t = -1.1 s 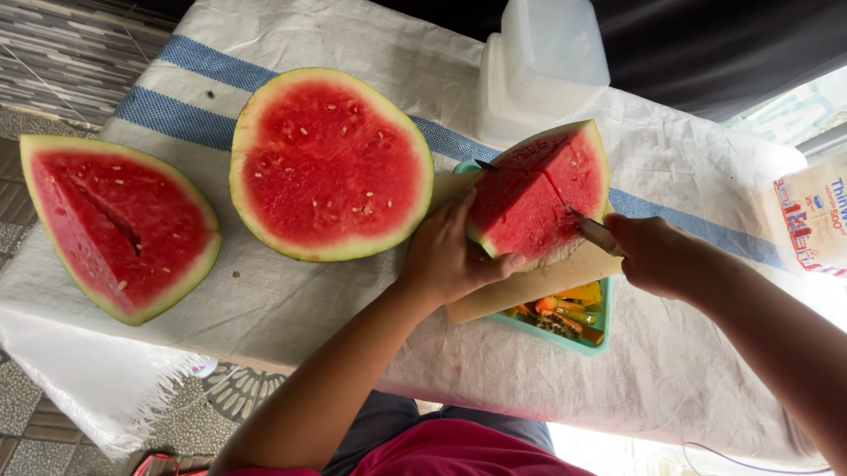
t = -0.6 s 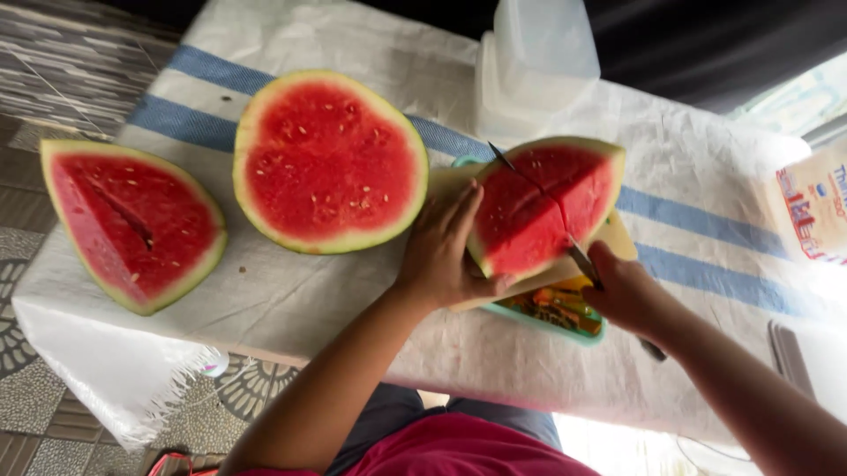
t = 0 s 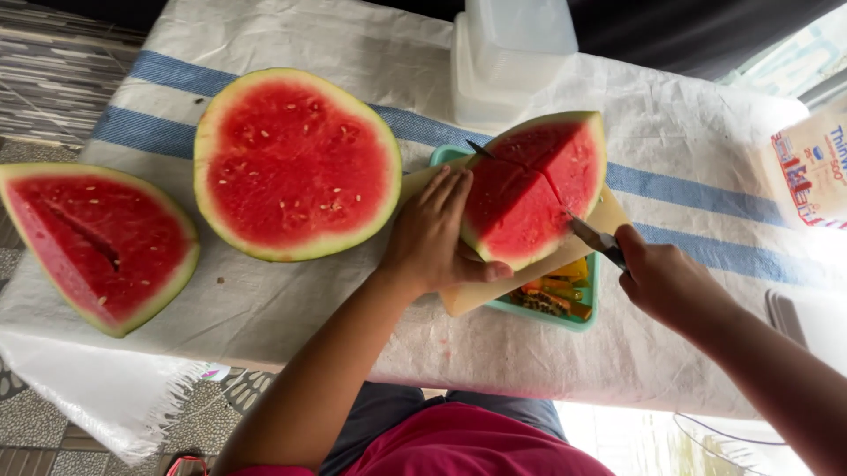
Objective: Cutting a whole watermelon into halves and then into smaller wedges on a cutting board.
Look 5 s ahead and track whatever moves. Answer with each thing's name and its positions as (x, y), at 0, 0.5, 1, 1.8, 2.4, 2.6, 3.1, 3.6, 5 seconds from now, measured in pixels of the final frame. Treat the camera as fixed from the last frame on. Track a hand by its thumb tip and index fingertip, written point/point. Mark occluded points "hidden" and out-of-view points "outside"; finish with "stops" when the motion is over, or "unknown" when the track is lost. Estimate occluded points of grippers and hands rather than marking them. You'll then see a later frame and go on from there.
black-handled kitchen knife: (582, 231) (578, 231) (563, 227) (565, 243) (570, 245) (577, 263) (575, 260) (571, 258) (563, 231)
round watermelon half: (298, 165) (298, 165) (298, 165) (298, 165) (298, 165) (298, 165) (318, 137) (331, 74) (316, 69)
pyramid-shaped watermelon wedge: (510, 212) (508, 211) (505, 213) (497, 233) stops
notched watermelon wedge: (561, 153) (559, 150) (560, 145) (596, 163) stops
left hand: (507, 278)/(470, 172) (498, 270)/(472, 171) (492, 275)/(475, 171) (463, 291)/(453, 191) (354, 286)/(346, 268) (304, 262)/(317, 254) (266, 184)/(273, 185) (254, 77)/(278, 94) (197, 356)/(107, 357)
right hand: (625, 274)/(622, 257) (622, 274)/(616, 262) (564, 260)/(566, 236) (584, 299)/(570, 271) (585, 308)/(592, 297) (594, 310)/(595, 293) (589, 312)/(592, 301) (584, 313)/(587, 299) (541, 39)/(552, 56)

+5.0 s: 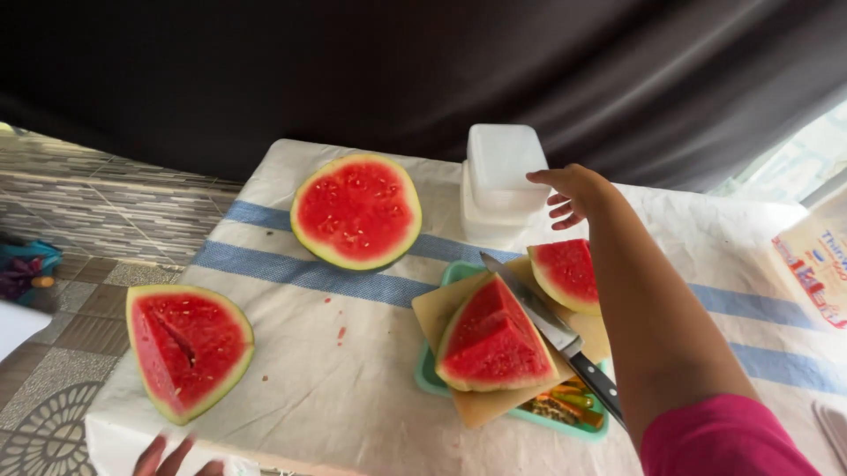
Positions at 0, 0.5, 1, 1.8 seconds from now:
translucent plastic container: (507, 165) (495, 156) (740, 239) (701, 250)
translucent plastic container: (498, 219) (498, 219) (498, 219) (494, 195)
right hand: (528, 177)/(543, 187) (522, 154)/(532, 158) (773, 244)/(788, 256) (528, 204)/(539, 176)

